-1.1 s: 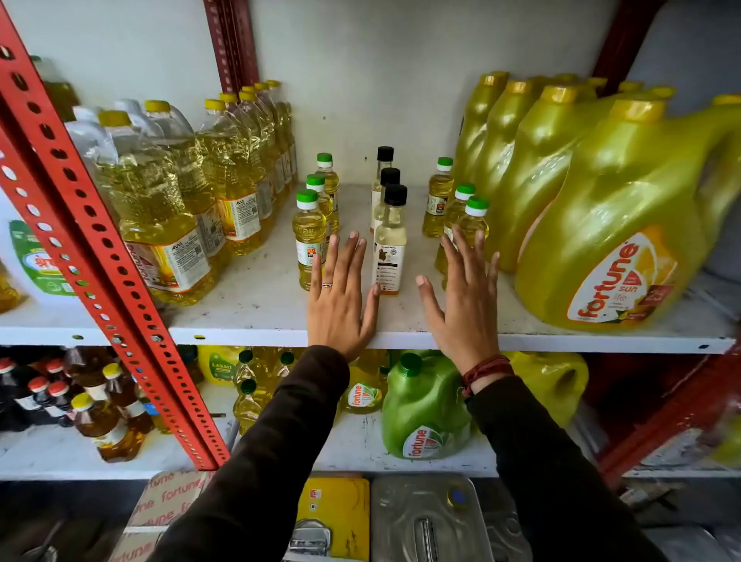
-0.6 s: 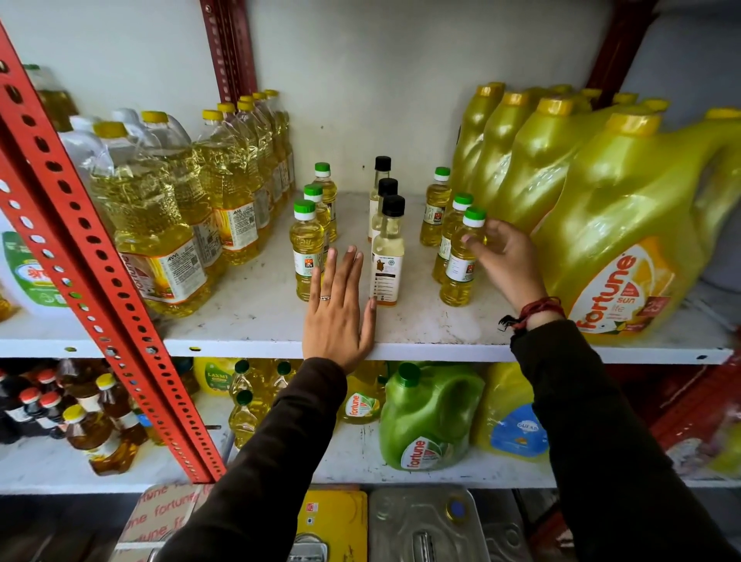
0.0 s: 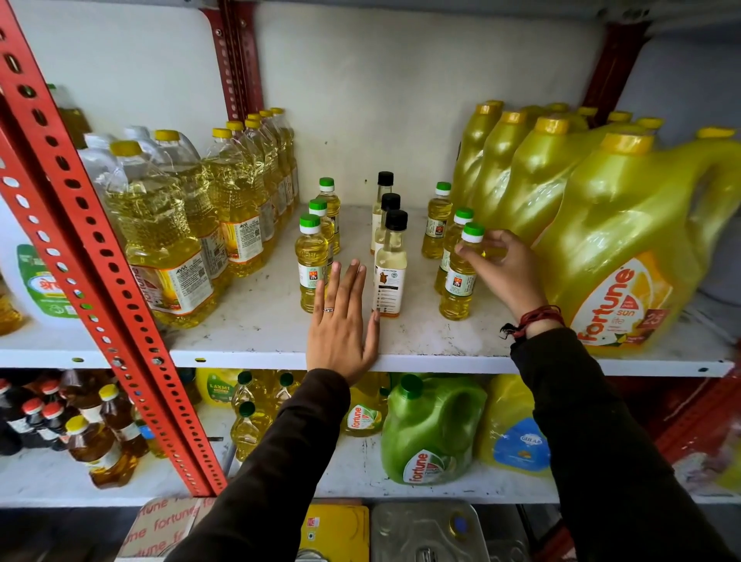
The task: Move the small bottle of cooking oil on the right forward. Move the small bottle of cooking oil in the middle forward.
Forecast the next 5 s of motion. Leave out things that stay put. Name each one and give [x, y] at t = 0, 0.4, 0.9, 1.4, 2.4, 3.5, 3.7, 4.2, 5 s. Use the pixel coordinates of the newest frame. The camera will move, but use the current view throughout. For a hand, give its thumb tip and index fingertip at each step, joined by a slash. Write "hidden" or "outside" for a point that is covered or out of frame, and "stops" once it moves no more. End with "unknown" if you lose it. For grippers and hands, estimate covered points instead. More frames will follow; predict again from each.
small green-capped oil bottle: [461, 276] [459, 276] [460, 276] [459, 276] [485, 307] [488, 296] stops
right hand: [456, 247]/[475, 237] [451, 251]/[473, 242] [455, 251]/[470, 242] [451, 254]/[467, 247] [483, 287]/[489, 267] [393, 250]/[414, 224] [388, 256]/[393, 242] [377, 249]/[401, 241] [385, 253]/[390, 246]

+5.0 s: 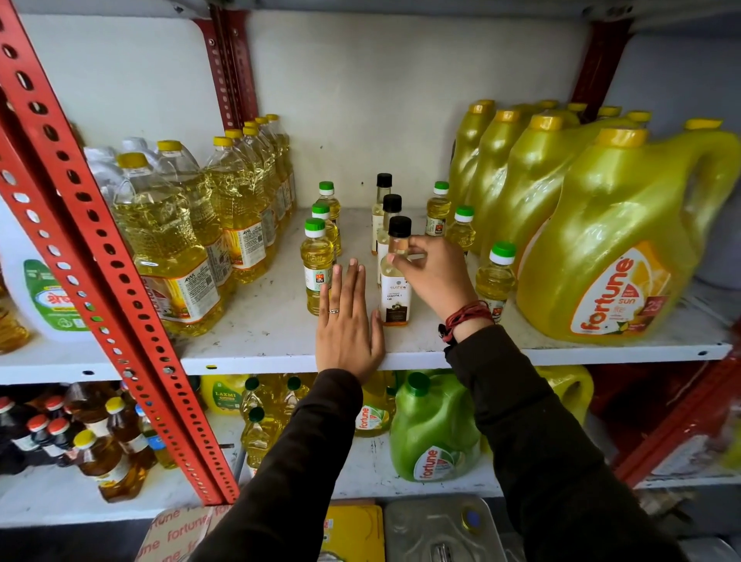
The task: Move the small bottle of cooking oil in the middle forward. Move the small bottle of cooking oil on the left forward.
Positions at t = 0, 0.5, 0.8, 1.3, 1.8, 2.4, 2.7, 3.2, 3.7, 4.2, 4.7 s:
small black-capped oil bottle: [396, 278] [404, 298] [404, 298] [404, 298] [408, 285] stops
small green-capped oil bottle: [317, 268] [317, 268] [317, 268] [317, 268] [317, 268] [318, 271] [317, 272] [317, 273] [312, 276] [303, 300] [303, 303]
left hand: [375, 308]/[355, 267] [375, 306]/[353, 266] [376, 307]/[354, 267] [369, 312]/[353, 270] [282, 312]/[265, 274] stops
right hand: [391, 254]/[395, 246] [398, 273]/[402, 265] [398, 275]/[403, 266] [394, 275]/[417, 252] [313, 233]/[334, 198] [304, 257]/[323, 243] [293, 254]/[327, 242] [301, 254]/[323, 243] [294, 259]/[315, 246] [281, 283]/[306, 266] [279, 285]/[306, 266]

